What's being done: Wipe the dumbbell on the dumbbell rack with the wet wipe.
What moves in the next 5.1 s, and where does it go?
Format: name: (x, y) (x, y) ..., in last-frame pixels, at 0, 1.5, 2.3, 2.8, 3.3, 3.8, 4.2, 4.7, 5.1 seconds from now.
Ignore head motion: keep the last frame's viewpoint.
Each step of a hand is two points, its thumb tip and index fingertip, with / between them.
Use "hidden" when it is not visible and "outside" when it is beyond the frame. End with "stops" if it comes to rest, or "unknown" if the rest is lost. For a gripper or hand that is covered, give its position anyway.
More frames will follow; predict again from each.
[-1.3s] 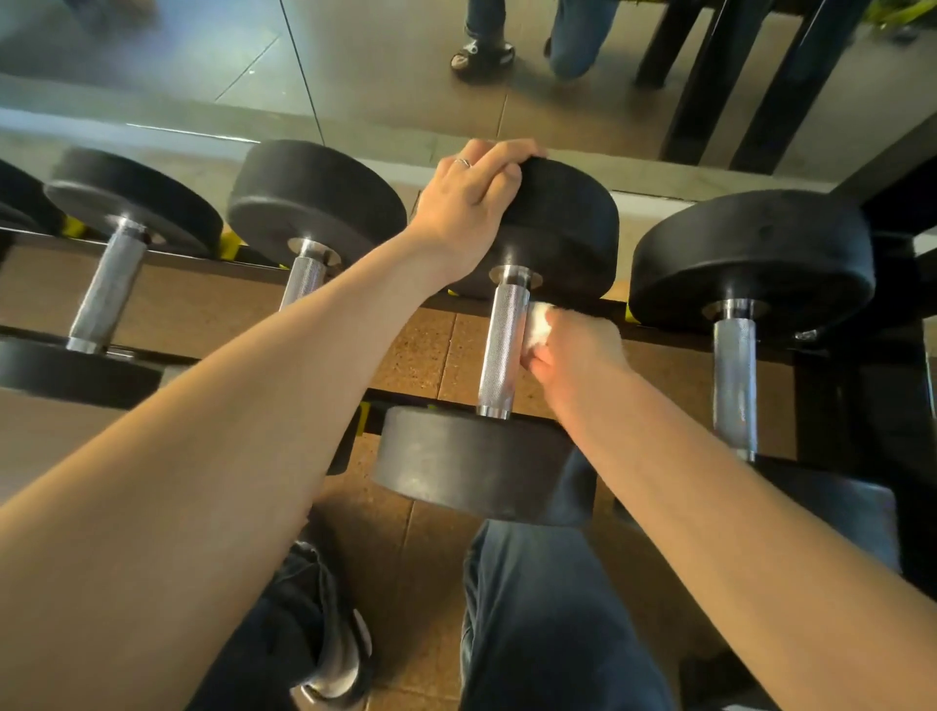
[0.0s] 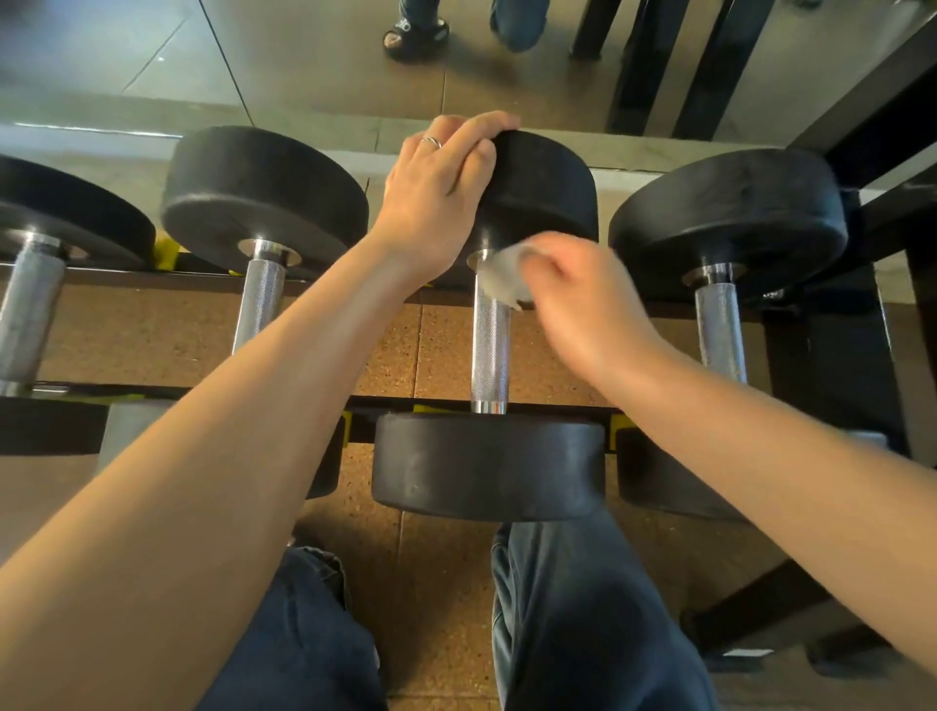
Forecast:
white wet wipe: (505, 274) (520, 310) (567, 297) (519, 286) (435, 287) (471, 261) (377, 337) (391, 265) (413, 240)
left hand: (478, 138)/(511, 121) (476, 140)/(502, 130) (449, 136)/(477, 117) (312, 148)/(327, 156) (305, 147)/(317, 165) (303, 147)/(313, 163) (301, 146)/(317, 161) (373, 266)/(396, 238) (408, 237)/(403, 231)
right hand: (531, 259)/(506, 262) (544, 293)/(538, 293) (577, 290)/(563, 295) (565, 245)/(561, 251) (463, 248)/(459, 260) (475, 258)/(489, 250) (387, 318)/(398, 309) (404, 256)/(397, 246) (397, 237)/(405, 236)

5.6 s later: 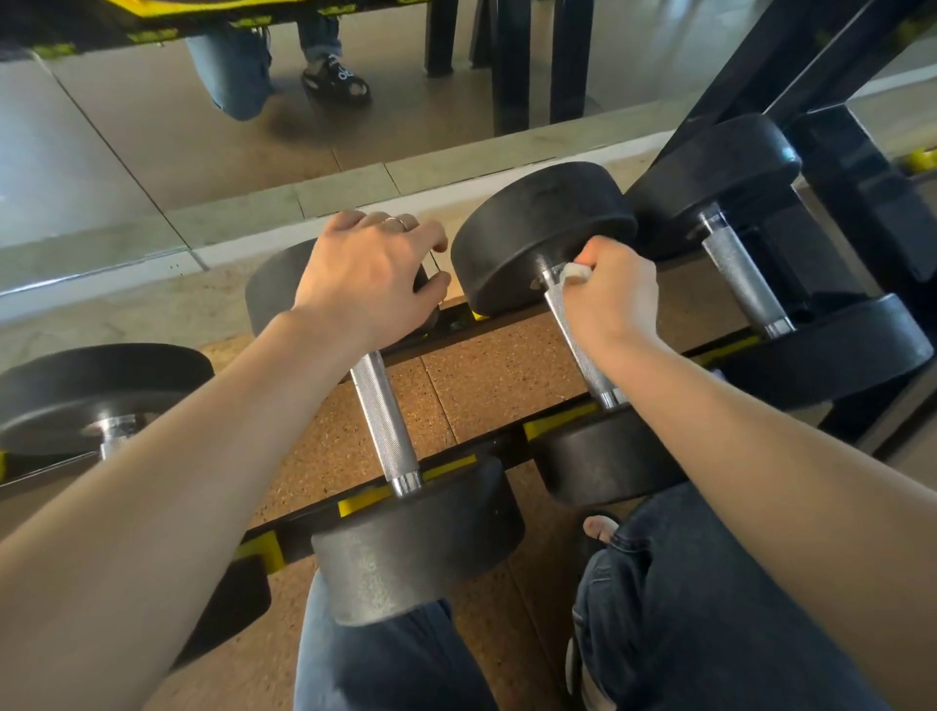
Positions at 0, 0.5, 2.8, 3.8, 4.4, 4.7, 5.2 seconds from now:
white wet wipe: (574, 274) hidden (389, 344) (364, 343) (349, 353) (362, 337) (304, 381)
left hand: (448, 262)/(437, 235) (437, 259)/(421, 255) (298, 226)/(305, 284) stops
right hand: (575, 273)/(570, 274) (546, 361)/(534, 331) (392, 340)/(394, 341) (362, 335)/(383, 333) (353, 350)/(350, 358) (372, 330)/(371, 331) (324, 356)/(313, 347)

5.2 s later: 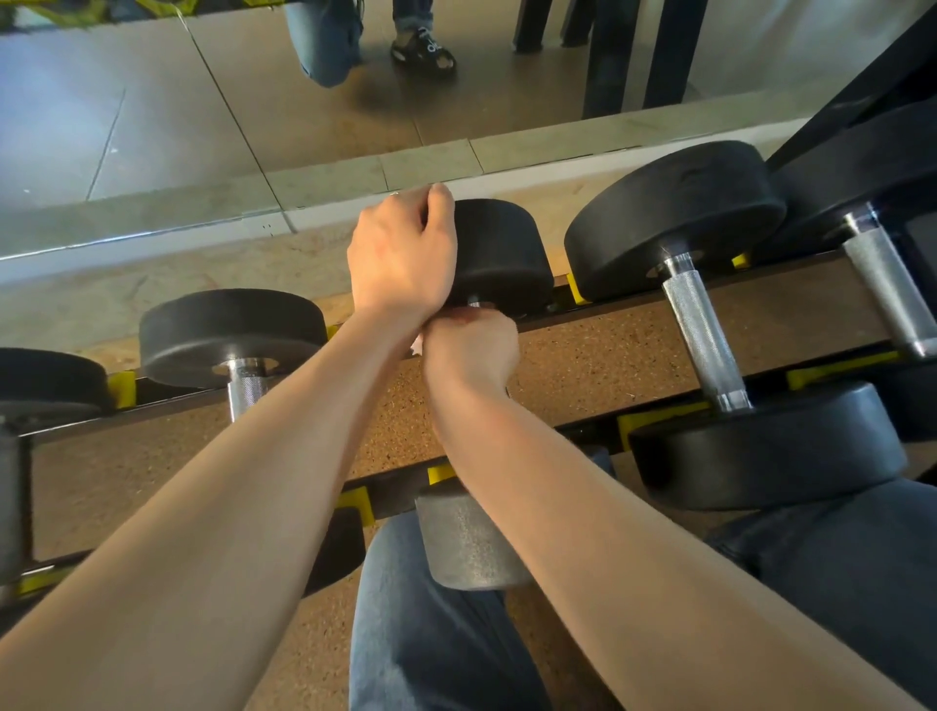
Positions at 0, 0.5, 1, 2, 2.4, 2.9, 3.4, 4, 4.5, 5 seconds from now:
white wet wipe: (419, 344) (502, 326) (476, 336) (521, 309) (503, 341) (514, 389) (520, 383) (530, 374) (474, 410) (574, 430)
right hand: (440, 322)/(430, 312) (499, 335)/(515, 327) (485, 321)/(473, 326) (528, 300)/(513, 289) (514, 329)/(503, 322) (511, 364)/(493, 373) (536, 368)/(528, 355) (532, 351)/(517, 361) (494, 401)/(474, 401) (550, 423)/(560, 423)

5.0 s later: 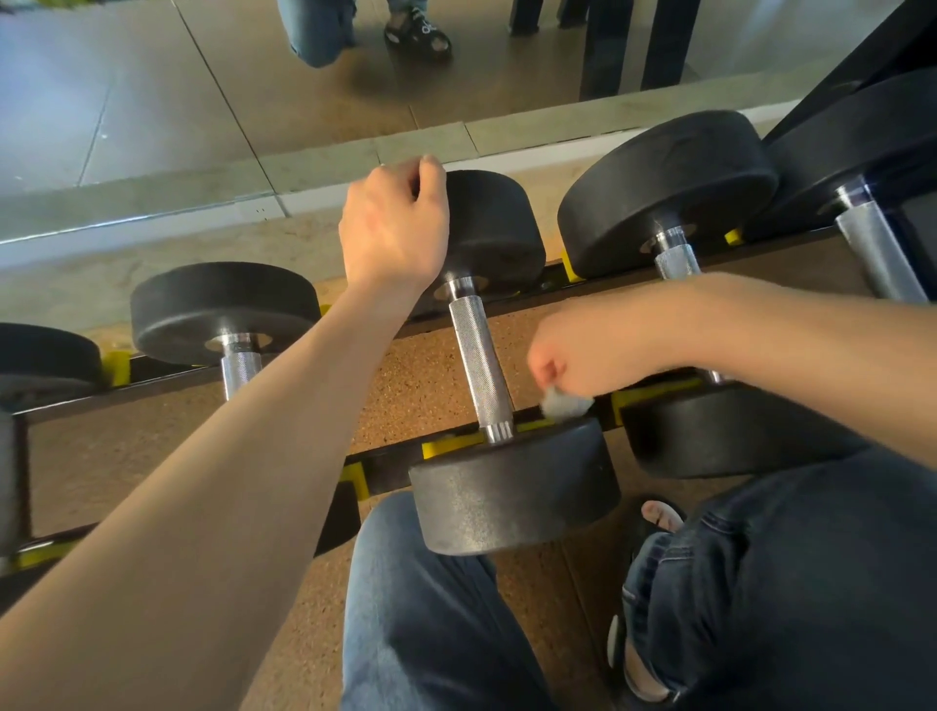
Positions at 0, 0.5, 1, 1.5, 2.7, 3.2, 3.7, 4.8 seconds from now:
white wet wipe: (565, 402) (518, 415) (449, 439) (522, 417) (490, 288) (432, 320) (365, 356) (216, 375)
left hand: (423, 156)/(444, 210) (423, 162)/(437, 213) (422, 160)/(439, 212) (423, 159)/(441, 211) (419, 159)/(433, 216) (420, 159)/(432, 215) (415, 166)/(419, 183) (144, 245)/(173, 300)
right hand: (542, 394)/(552, 395) (514, 395)/(506, 405) (445, 437)/(468, 435) (519, 402)/(515, 406) (474, 329)/(486, 306) unknown

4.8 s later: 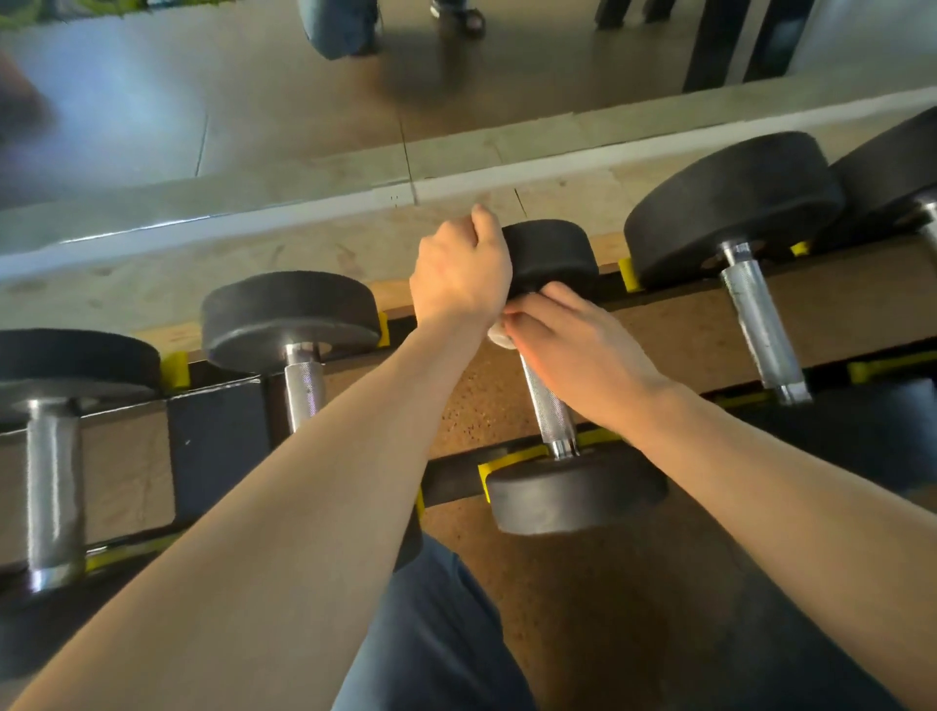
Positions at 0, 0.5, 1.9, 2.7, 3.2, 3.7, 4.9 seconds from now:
white wet wipe: (501, 334) (528, 315) (545, 302) (529, 307) (523, 411) (563, 330) (511, 330)
left hand: (475, 204)/(496, 257) (474, 205)/(496, 256) (469, 217)/(495, 249) (467, 214)/(486, 237) (468, 216)/(491, 246) (467, 211)/(492, 255) (466, 216)/(489, 259)
right hand: (537, 351)/(517, 320) (546, 320)/(536, 305) (566, 290)/(552, 281) (536, 304)/(530, 281) (539, 394)/(512, 390) (573, 333)/(562, 304) (538, 327)/(499, 314)

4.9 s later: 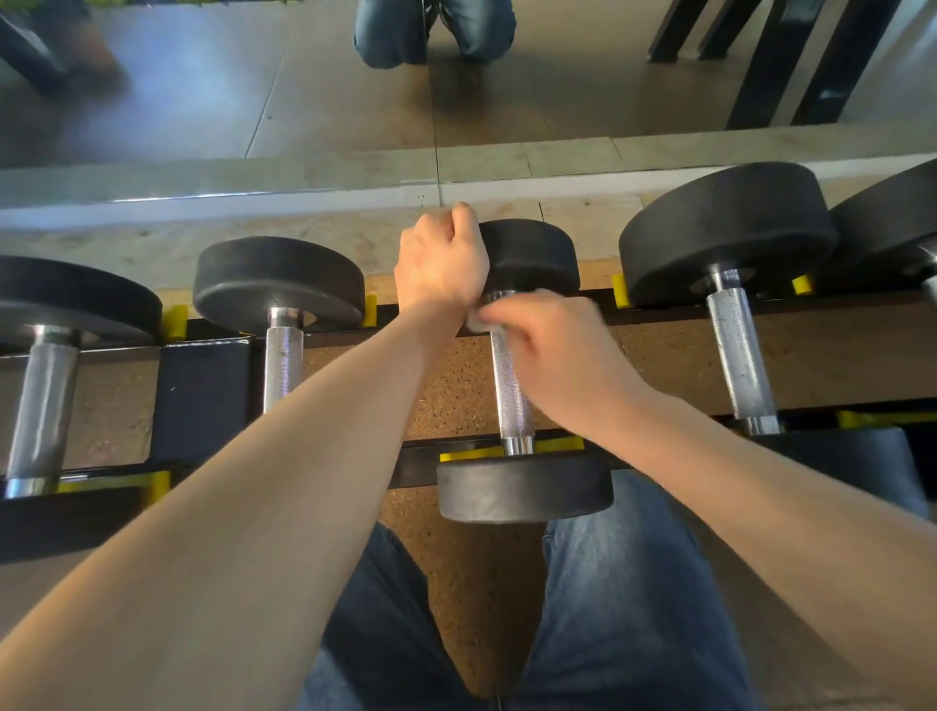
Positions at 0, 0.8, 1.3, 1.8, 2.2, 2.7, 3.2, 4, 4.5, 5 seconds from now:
white wet wipe: (479, 320) (504, 387) (484, 399) (547, 398) (469, 390) (534, 395) (531, 384) (562, 427) (548, 429) (470, 448)
right hand: (505, 320)/(470, 303) (533, 386)/(529, 373) (498, 396)/(472, 385) (540, 401)/(537, 384) (498, 389)/(460, 372) (552, 380)/(518, 380) (550, 388)/(523, 377) (574, 413)/(547, 424) (568, 436)/(543, 427) (475, 427)/(479, 429)

